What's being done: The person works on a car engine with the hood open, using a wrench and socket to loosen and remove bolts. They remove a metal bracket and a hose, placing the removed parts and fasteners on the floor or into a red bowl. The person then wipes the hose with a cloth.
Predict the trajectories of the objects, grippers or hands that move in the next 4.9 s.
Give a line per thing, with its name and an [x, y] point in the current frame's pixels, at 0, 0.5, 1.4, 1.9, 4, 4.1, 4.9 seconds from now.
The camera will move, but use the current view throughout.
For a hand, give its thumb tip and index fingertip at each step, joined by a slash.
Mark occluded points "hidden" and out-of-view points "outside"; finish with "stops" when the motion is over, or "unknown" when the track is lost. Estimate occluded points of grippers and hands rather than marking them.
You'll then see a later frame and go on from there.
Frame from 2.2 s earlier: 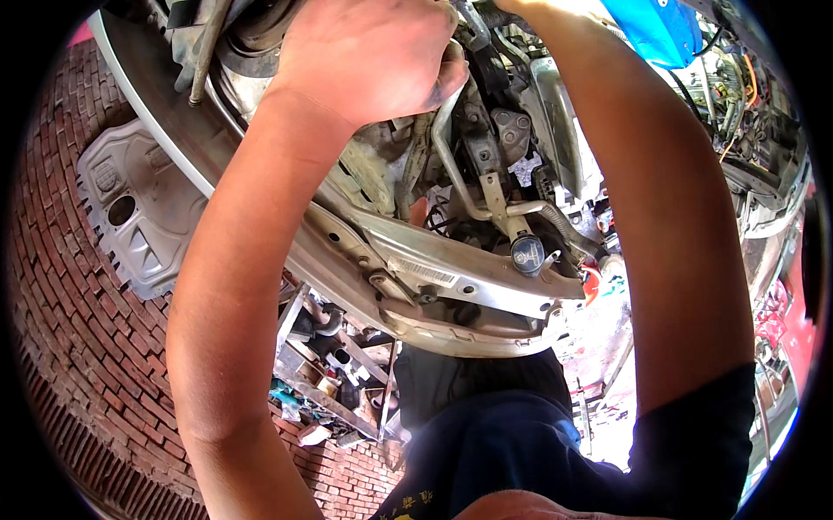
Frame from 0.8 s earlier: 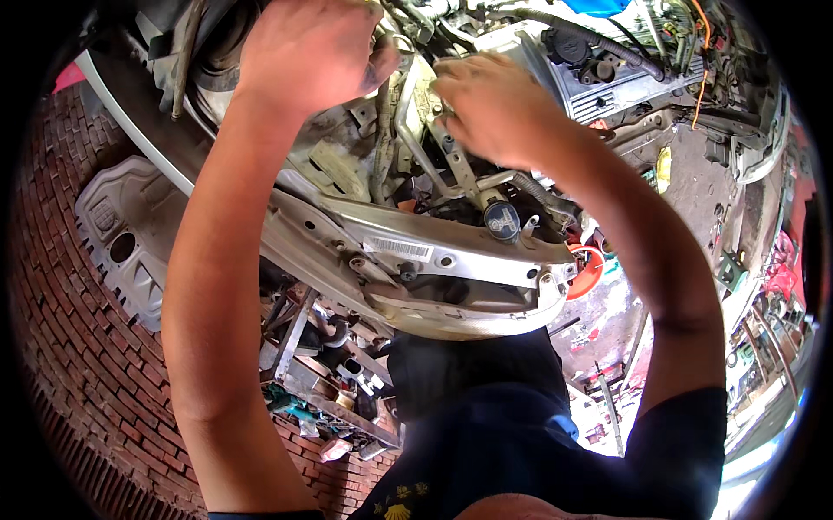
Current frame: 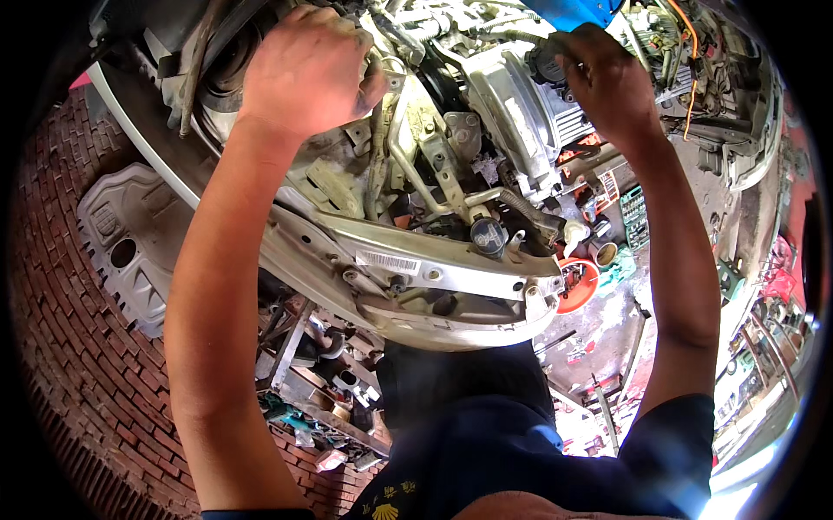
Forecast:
right hand: [563, 62]/[557, 44] [692, 11]/outside unknown

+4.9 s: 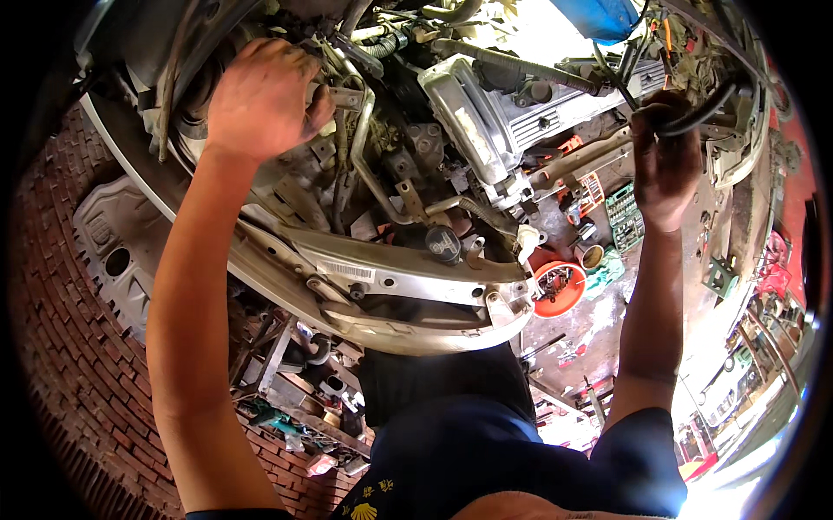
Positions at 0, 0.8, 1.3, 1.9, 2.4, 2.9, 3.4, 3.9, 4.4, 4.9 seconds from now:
long grey-brown rubber hose: [174, 55] [174, 55] [174, 55] [174, 55] [174, 55] [174, 55] [174, 55] [174, 55] [174, 55] [248, 296]
thin curved black hose: [690, 118] [653, 132] stops
left hand: [323, 87]/[308, 71] [324, 94]/[306, 77] [317, 100]/[309, 77] [316, 113]/[314, 86] [317, 123]/[313, 96] [320, 121]/[315, 93] [322, 99]/[308, 80] [322, 110]/[317, 91] [295, 427]/[288, 418] [299, 440]/[293, 429]
right hand: [652, 115]/[653, 108] [514, 186]/[512, 174] [503, 201]/[502, 192] [505, 187]/[511, 183] [512, 182]/[515, 183] [514, 177]/[516, 181] [514, 170]/[509, 159] [528, 320]/[532, 304] [208, 156]/[229, 135] [206, 373]/[202, 361]

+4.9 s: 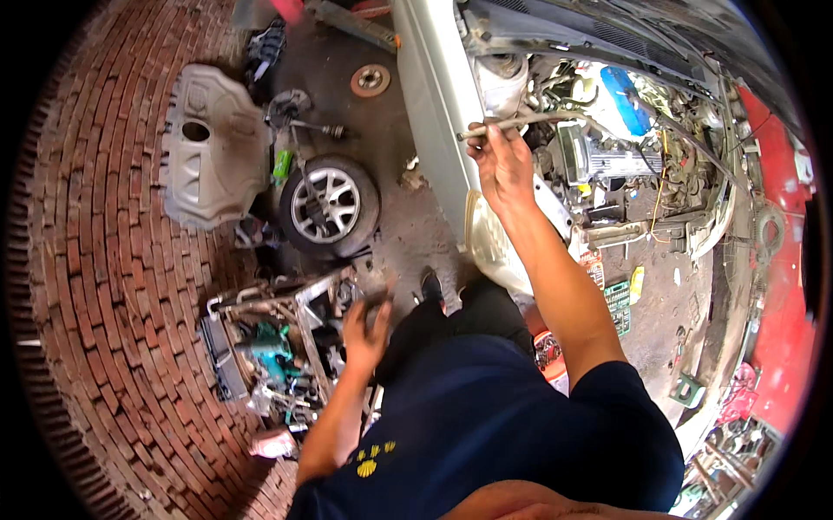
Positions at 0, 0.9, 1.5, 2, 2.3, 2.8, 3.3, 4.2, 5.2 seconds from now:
long grey-brown rubber hose: [527, 120] [576, 293] [493, 324] [416, 283] [370, 285] [259, 341] [256, 386] [418, 506] [405, 502]
teal and white cloth: [280, 333] [280, 333] [280, 333] [280, 333] [271, 332] [265, 416] [303, 439] [449, 456] [468, 477]
left hand: [383, 308]/[379, 298] [505, 342]/[491, 331] [415, 368]/[412, 366] [295, 352]/[292, 354] [286, 349]/[285, 351] [267, 434]/[268, 428] [325, 441]/[317, 440] [444, 471]/[438, 464] [477, 485]/[473, 481]
right hand: [492, 123]/[484, 121] [553, 320]/[539, 306] [477, 346]/[468, 335] [374, 318]/[383, 311] [334, 322]/[346, 316] [262, 365]/[270, 371] [274, 407]/[291, 412] [444, 505]/[441, 492] [433, 495]/[428, 491]

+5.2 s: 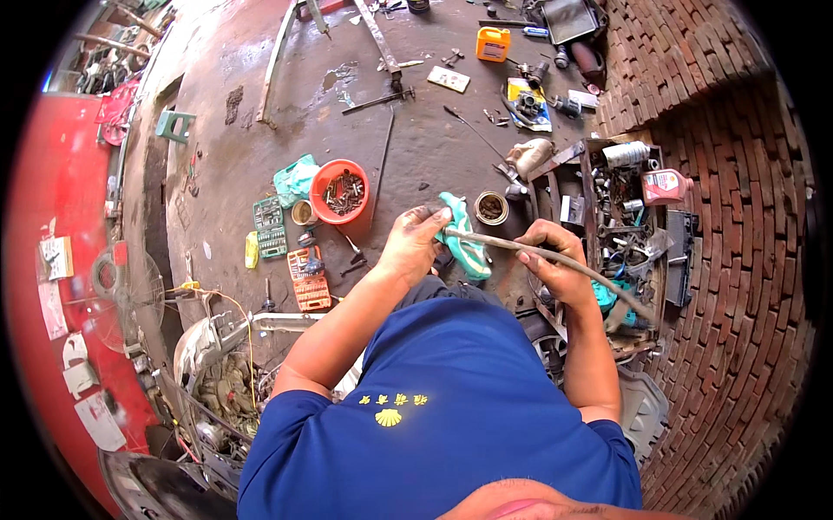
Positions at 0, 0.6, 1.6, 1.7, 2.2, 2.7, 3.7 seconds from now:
long grey-brown rubber hose: [560, 257] [599, 255] [556, 223] [554, 218] [459, 117] [420, 19] outside
teal and white cloth: [463, 239] [525, 204] [463, 192] [456, 187] [388, 118] [368, 17] outside
left hand: [449, 212]/[454, 213] [484, 219]/[491, 193] [430, 200]/[433, 187] [418, 195]/[422, 179] [362, 115]/[371, 112] [356, 20]/[362, 19] outside
right hand: [520, 257]/[524, 251] [584, 251]/[577, 239] [646, 240]/[598, 226] [634, 228]/[582, 222] [512, 138]/[504, 127] [461, 20]/[464, 35] outside

